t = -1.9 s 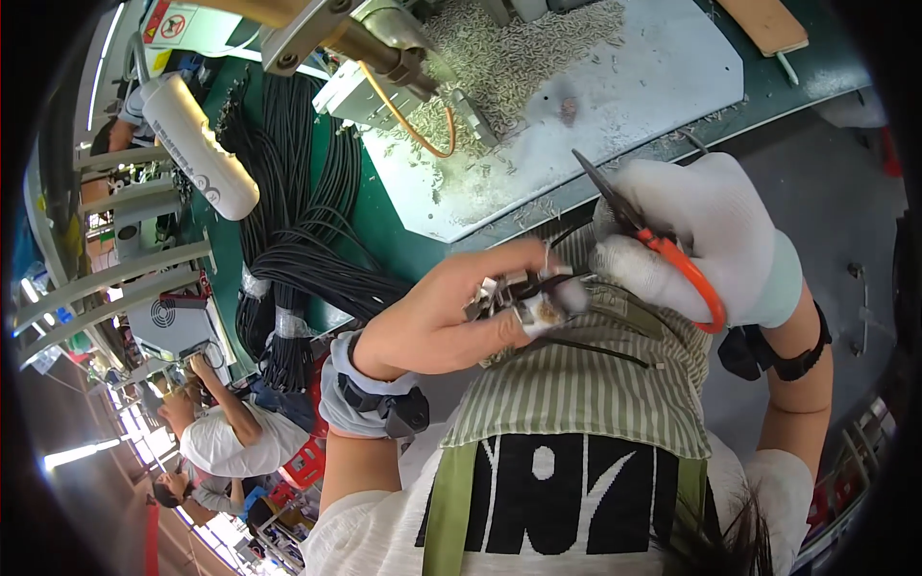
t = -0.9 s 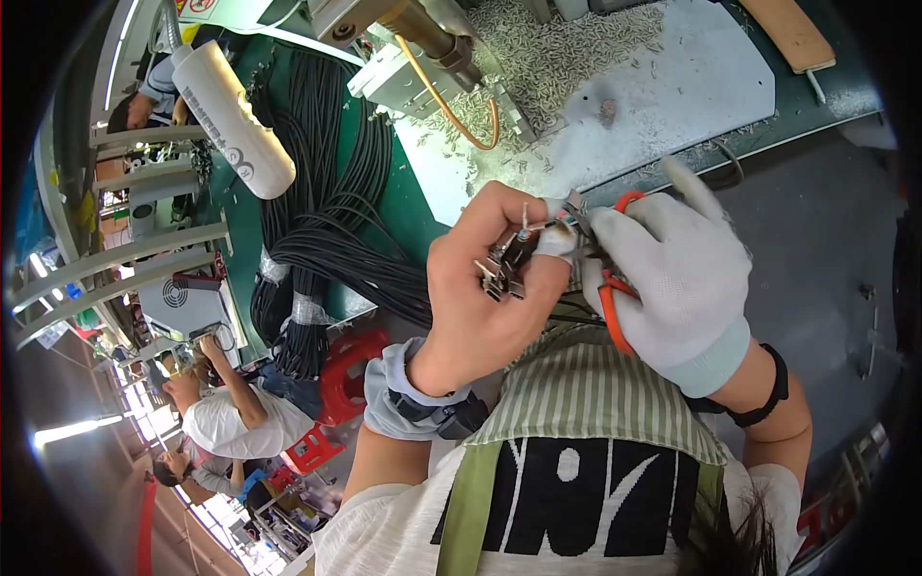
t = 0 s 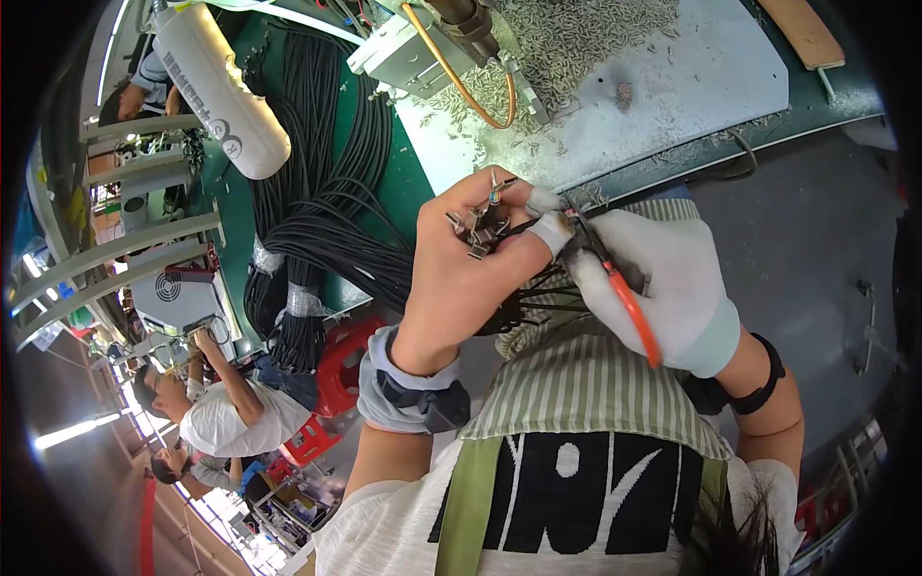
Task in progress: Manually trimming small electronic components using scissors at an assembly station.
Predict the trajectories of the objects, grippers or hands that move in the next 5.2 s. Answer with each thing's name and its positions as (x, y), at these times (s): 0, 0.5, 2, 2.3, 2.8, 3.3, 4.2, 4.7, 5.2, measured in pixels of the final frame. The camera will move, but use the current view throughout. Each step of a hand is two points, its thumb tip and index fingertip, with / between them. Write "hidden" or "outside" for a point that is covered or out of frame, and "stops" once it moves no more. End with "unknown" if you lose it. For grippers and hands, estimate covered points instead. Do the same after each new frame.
orange-handled scissors: (614, 276) (580, 92) (701, 121) (661, 212) (642, 264) (653, 285) (589, 98) (566, 76) (569, 80)
bundle of black cables with metal connectors: (484, 230) (467, 196) (430, 225) (555, 255) (511, 251) (532, 271) (475, 200) (480, 204) (484, 209)
left hand: (547, 228)/(533, 212) (495, 119)/(480, 122) (430, 157)/(430, 146) (556, 228)/(555, 192) (571, 238)/(555, 211) (582, 243)/(580, 219) (492, 126)/(495, 119) (513, 129)/(491, 117) (517, 129)/(495, 106)
right hand: (589, 256)/(602, 252) (551, 100)/(586, 123) (663, 119)/(679, 124) (633, 216)/(641, 225) (639, 223)/(654, 208) (628, 272)/(642, 269) (567, 106)/(590, 117) (530, 97)/(556, 110) (565, 140)/(546, 109)

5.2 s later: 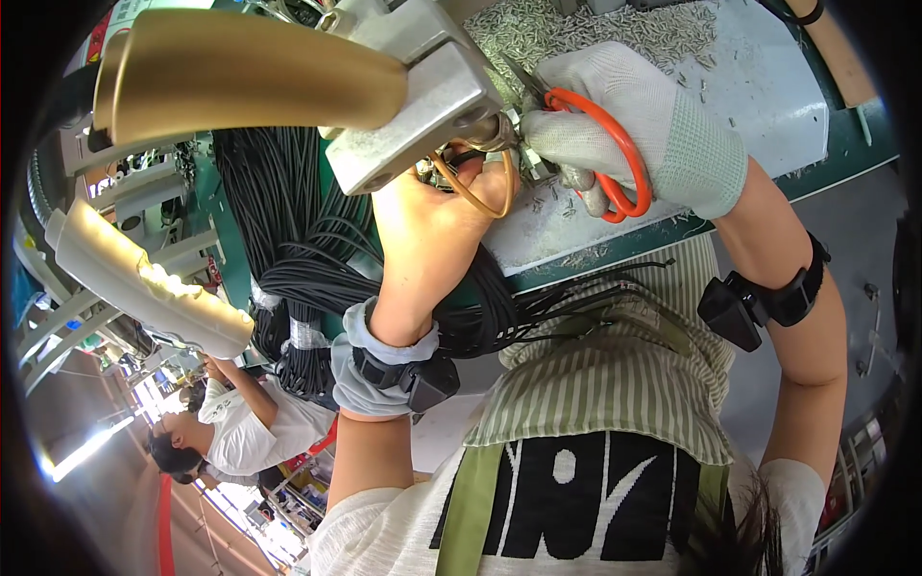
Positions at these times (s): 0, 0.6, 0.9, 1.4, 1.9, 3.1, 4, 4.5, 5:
orange-handled scissors: (568, 101) (678, 188) (754, 264) (644, 296) (681, 307) (641, 326) (572, 338) (629, 206) (550, 111)
bundle of black cables with metal connectors: (475, 256) (441, 259) (449, 303) (515, 332) (534, 339) (461, 340) (453, 313) (436, 284) (447, 255)
left hand: (508, 164)/(483, 134) (402, 187)/(412, 177) (416, 231)/(451, 202) (554, 319)/(552, 267) (577, 319)/(578, 293) (548, 328)/(513, 306) (516, 300)/(498, 273) (463, 193)/(456, 194) (483, 162)/(469, 165)
right hand: (562, 175)/(541, 135) (648, 193)/(644, 197) (717, 248)/(718, 224) (589, 305)/(596, 307) (639, 319)/(628, 317) (596, 329)/(591, 298) (563, 302)/(568, 292) (589, 219)/(610, 219) (512, 140)/(524, 123)

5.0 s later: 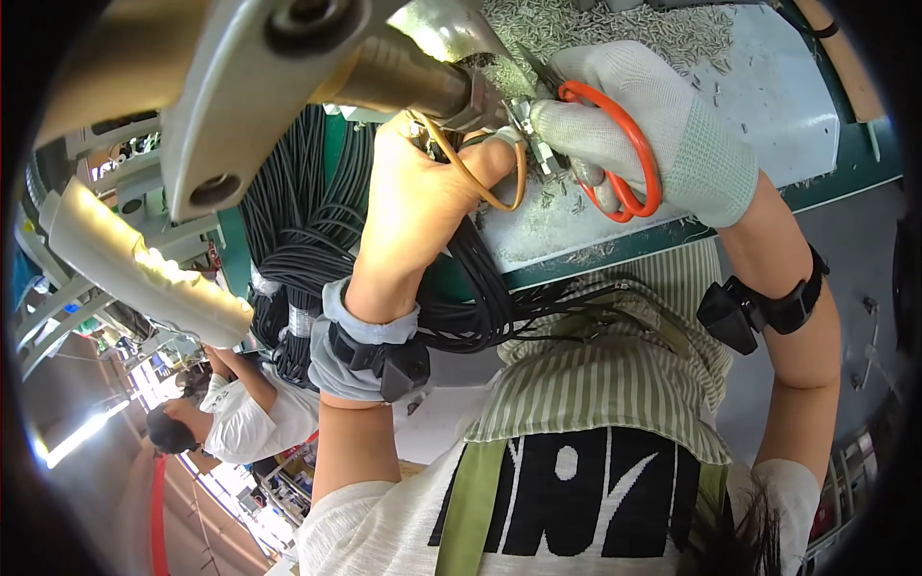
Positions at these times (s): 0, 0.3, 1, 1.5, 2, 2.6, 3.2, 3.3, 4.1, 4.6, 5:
orange-handled scissors: (581, 95) (581, 101) (605, 109) (729, 253) (718, 265) (646, 344) (717, 291) (664, 295) (608, 343) (628, 350) (610, 327)
bundle of black cables with metal connectors: (464, 239) (465, 242) (463, 252) (523, 306) (529, 320) (489, 293) (514, 287) (538, 301) (477, 312) (494, 349) (490, 307)
left hand: (507, 144)/(491, 145) (503, 147)/(491, 155) (477, 145)/(483, 153) (593, 308)/(582, 257) (606, 323)/(598, 278) (576, 297)/(567, 253) (570, 299)/(565, 260) (589, 322)/(590, 281) (559, 290)/(533, 270) (568, 321)/(559, 297) (559, 291)/(540, 268)
right hand: (542, 121)/(551, 107) (545, 148)/(543, 112) (576, 141)/(593, 153) (695, 256)/(695, 256) (676, 289)/(679, 285) (631, 364)/(617, 391) (663, 286)/(654, 292) (636, 269)/(640, 251) (612, 293)/(613, 274) (599, 336)/(601, 324) (605, 295)/(611, 280)

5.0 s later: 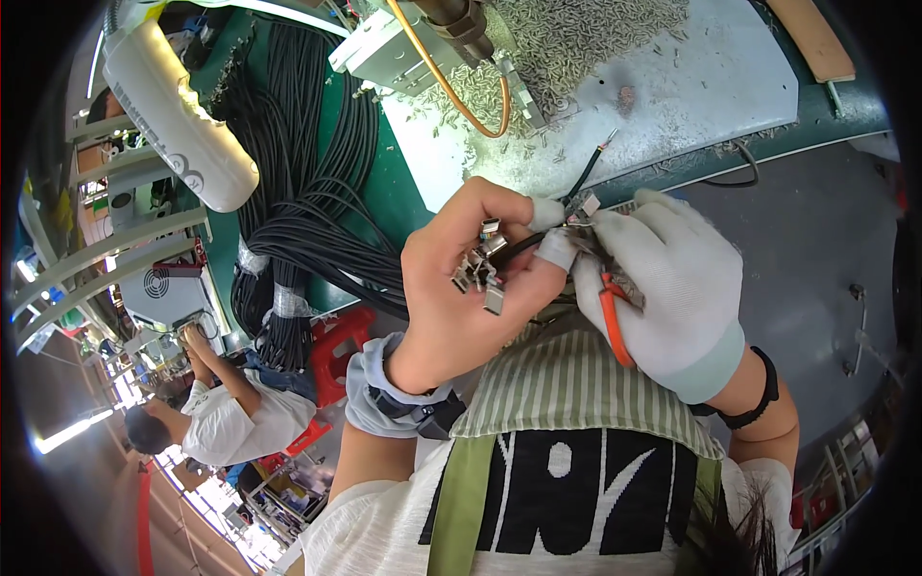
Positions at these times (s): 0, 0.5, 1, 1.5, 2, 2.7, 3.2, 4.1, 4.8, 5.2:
orange-handled scissors: (606, 282) (628, 141) (563, 63) (564, 60) (600, 84) (652, 224) (634, 253) (585, 271) (577, 78) (563, 55)
bundle of black cables with metal connectors: (484, 265) (459, 230) (463, 201) (471, 203) (463, 207) (510, 276) (456, 260) (476, 257) (452, 203) (459, 190)
left hand: (553, 248)/(534, 223) (489, 137)/(487, 129) (503, 111)/(500, 99) (501, 113)/(494, 101) (463, 122)/(464, 108) (548, 277)/(537, 236) (526, 251)/(514, 224) (530, 240)/(515, 218) (477, 111)/(466, 122) (502, 110)/(488, 110)
right hand: (600, 251)/(605, 234) (598, 142)/(604, 147) (521, 81)/(553, 107) (538, 72)/(539, 77) (576, 101)/(588, 109) (614, 233)/(621, 241) (597, 241)/(598, 206) (581, 226)/(579, 212) (547, 90)/(584, 112) (521, 72)/(555, 94)

